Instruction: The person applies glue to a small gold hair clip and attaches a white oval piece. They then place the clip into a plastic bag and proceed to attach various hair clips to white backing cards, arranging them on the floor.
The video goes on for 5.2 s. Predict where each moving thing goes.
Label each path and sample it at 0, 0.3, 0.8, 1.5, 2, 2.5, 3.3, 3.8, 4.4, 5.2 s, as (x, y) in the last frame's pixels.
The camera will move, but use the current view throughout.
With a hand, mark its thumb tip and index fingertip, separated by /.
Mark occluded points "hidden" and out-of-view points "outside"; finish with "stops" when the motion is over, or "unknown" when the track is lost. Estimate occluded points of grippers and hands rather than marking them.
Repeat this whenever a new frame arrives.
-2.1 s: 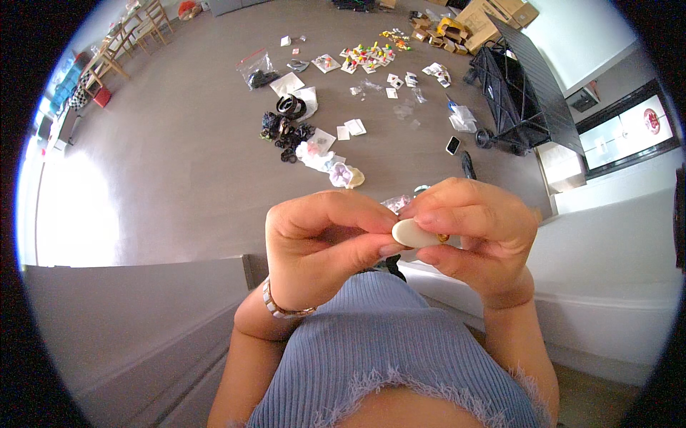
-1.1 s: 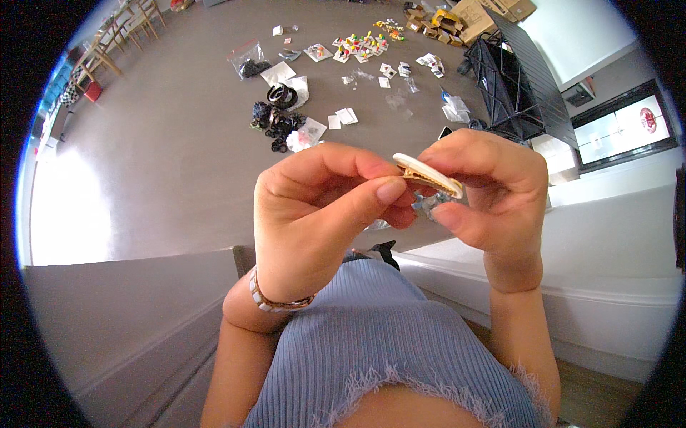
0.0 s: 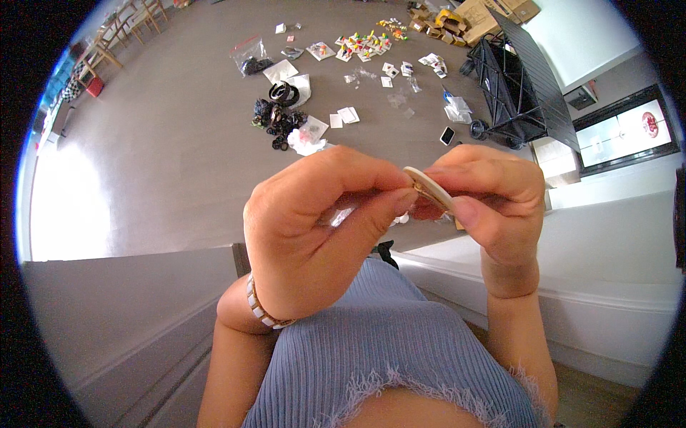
white oval hair clip with gold clasp: (430, 189) (426, 184) (423, 179) (417, 195) (401, 196) (406, 170) (436, 126) (409, 78) (359, 6) (435, 18)
left hand: (394, 193)/(398, 187) (398, 185)/(400, 180) (390, 188)/(388, 166) (372, 209)/(392, 185) (385, 202)/(383, 191) (392, 173)/(390, 165) (321, 111)/(349, 110) (328, 84)/(342, 86) (242, 33)/(252, 35) (295, 24)/(300, 28)
right hand: (444, 200)/(428, 177) (438, 207)/(424, 171) (422, 187)/(417, 165) (427, 200)/(411, 182) (406, 201)/(394, 192) (412, 172)/(399, 164) (444, 125)/(433, 120) (417, 76)/(408, 76) (362, 3)/(359, 7) (438, 16)/(435, 19)

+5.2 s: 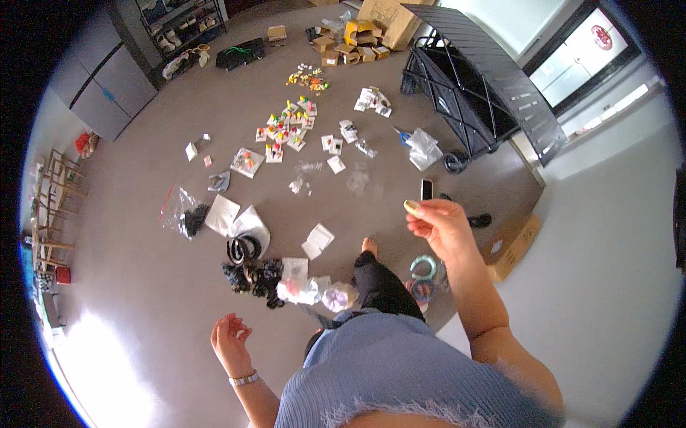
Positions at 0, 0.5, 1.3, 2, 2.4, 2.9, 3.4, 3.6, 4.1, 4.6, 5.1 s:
white oval hair clip with gold clasp: (414, 209) (433, 63) (389, 76) (355, 128) (349, 136) (348, 138) (349, 136) (349, 137) (349, 138) (349, 138) (332, 171)
left hand: (223, 317)/(232, 313) (311, 171)/(320, 172) (346, 145)/(350, 146) (342, 142)/(342, 140) (345, 137)/(348, 139) (348, 141)/(349, 143) (347, 140)/(349, 142) (348, 141)/(349, 143) (348, 141)/(349, 144) (348, 141)/(349, 144) (330, 175)/(332, 179)
right hand: (419, 205)/(412, 205) (437, 75)/(431, 72) (393, 81)/(391, 82) (360, 131)/(357, 131) (352, 136)/(350, 138) (351, 139)/(350, 142) (352, 136)/(351, 139) (352, 139)/(350, 140) (352, 140)/(351, 141) (352, 140)/(350, 142) (352, 132)/(347, 141)

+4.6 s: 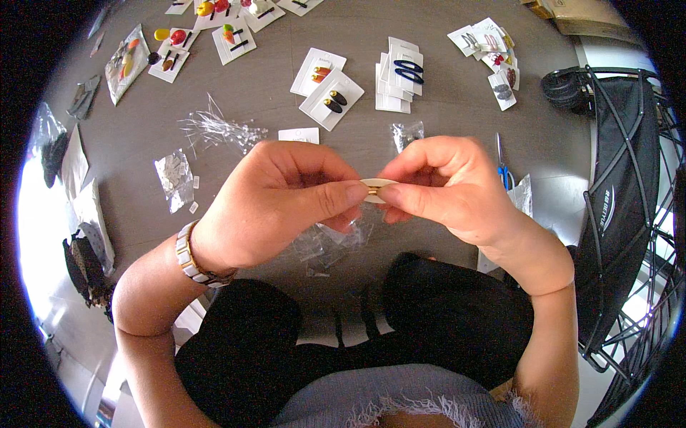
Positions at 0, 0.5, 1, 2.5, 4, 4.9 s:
white oval hair clip with gold clasp: (376, 189) (263, 199) (264, 203) (259, 201) stops
bunch of empty clear plastic wrappers: (330, 242) (330, 242) (330, 242) (330, 242) (330, 242) (353, 240)
left hand: (362, 187)/(361, 197) (256, 197)/(257, 207) (257, 201)/(252, 214) (401, 190)/(400, 185) (439, 192)/(442, 193) (318, 261)/(359, 246)
right hand: (387, 192)/(375, 183) (426, 138)/(364, 157) (448, 161)/(362, 179) (436, 199)/(425, 192) (445, 226)/(460, 195) (508, 237)/(516, 235)

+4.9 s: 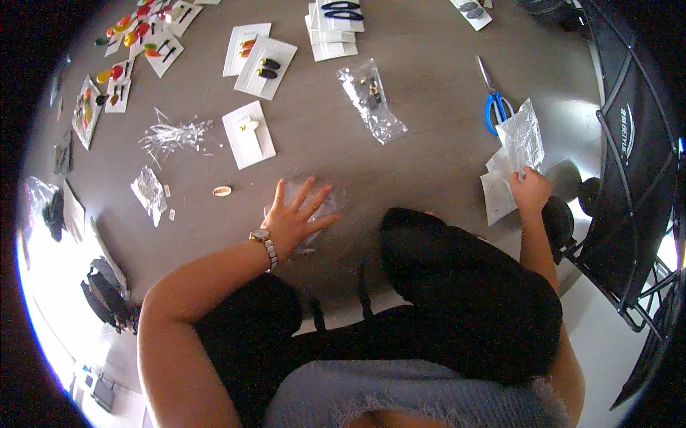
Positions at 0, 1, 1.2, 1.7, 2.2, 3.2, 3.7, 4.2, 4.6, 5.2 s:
white oval hair clip with gold clasp: (222, 192) (222, 192) (222, 192) (222, 192) (222, 192) (222, 192) (224, 191) (227, 190) (202, 197) (160, 240)
bunch of empty clear plastic wrappers: (319, 209) (328, 180) (328, 168) (364, 162) (455, 157) hidden hidden hidden hidden hidden
small empty clear plastic wrapper: (304, 241) (304, 241) (304, 241) (304, 241) (304, 241) (435, 186) (521, 140) hidden hidden hidden
left hand: (301, 237)/(339, 212) (319, 196)/(325, 191) (320, 182)/(325, 177) (387, 199)/(399, 178) (415, 206)/(417, 144) (426, 178)/(424, 168) (249, 173)/(249, 168) (230, 200)/(224, 185) (207, 205)/(199, 198) (163, 245)/(151, 238)
right hand: (519, 174)/(527, 171) (379, 244)/(363, 244) (376, 254)/(359, 257) (407, 154)/(379, 163) (466, 154)/(464, 141) (446, 166)/(438, 151) (522, 146)/(525, 137) (426, 119)/(420, 108) (212, 190)/(217, 180) (160, 232)/(166, 231)

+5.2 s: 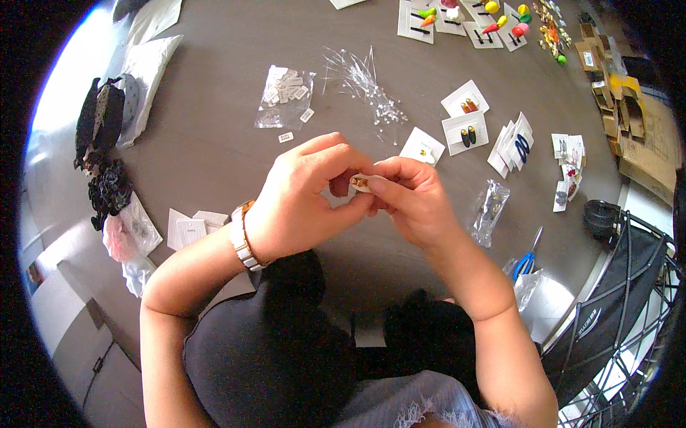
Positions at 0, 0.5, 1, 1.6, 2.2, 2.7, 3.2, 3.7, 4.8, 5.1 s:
white oval hair clip with gold clasp: (362, 183) (375, 182) (381, 177) (380, 175) (382, 173) (379, 173) (384, 172) (383, 172) (440, 121) (431, 125)
left hand: (366, 193)/(365, 175) (368, 200)/(370, 172) (378, 185)/(381, 174) (374, 179)/(377, 172) (374, 186)/(382, 164) (371, 181)/(379, 168) (376, 186)/(382, 165) (375, 182)/(380, 165) (339, 179)/(341, 160) (337, 181)/(340, 163)
right hand: (372, 178)/(361, 177) (384, 181)/(372, 177) (388, 179)/(382, 176) (387, 178)/(381, 175) (392, 176)/(384, 167) (393, 174)/(378, 169) (393, 170)/(379, 169) (394, 169)/(378, 167) (443, 122)/(447, 124) (428, 124)/(434, 127)

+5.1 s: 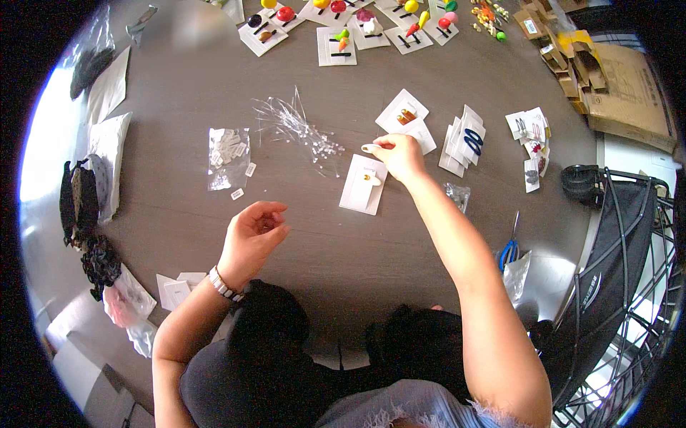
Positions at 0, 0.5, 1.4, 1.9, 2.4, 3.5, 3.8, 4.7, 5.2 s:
white padded mailer with hair clips on top: hidden (207, 12) (207, 12) (206, 11) (178, 63) (160, 180) (160, 187) (216, 205) (245, 217)
clear bag of small white labels: (228, 157) (228, 157) (228, 157) (228, 157) (228, 157) (219, 117) (217, 101) stops
left hand: (285, 227)/(285, 210) (281, 223)/(285, 214) (217, 184)/(215, 176) (223, 48)/(210, 29) (189, 112)/(176, 96) (172, 240)/(161, 221) (176, 247)/(165, 230) (241, 272)/(230, 245) (256, 286)/(250, 269)
right hand: (369, 146)/(376, 147) (395, 136)/(394, 131) (295, 199)/(291, 188) (286, 221)/(278, 198) (285, 223)/(279, 198) (224, 170)/(223, 142) (236, 142)/(235, 127) (244, 197)/(237, 179) (253, 196)/(254, 187)

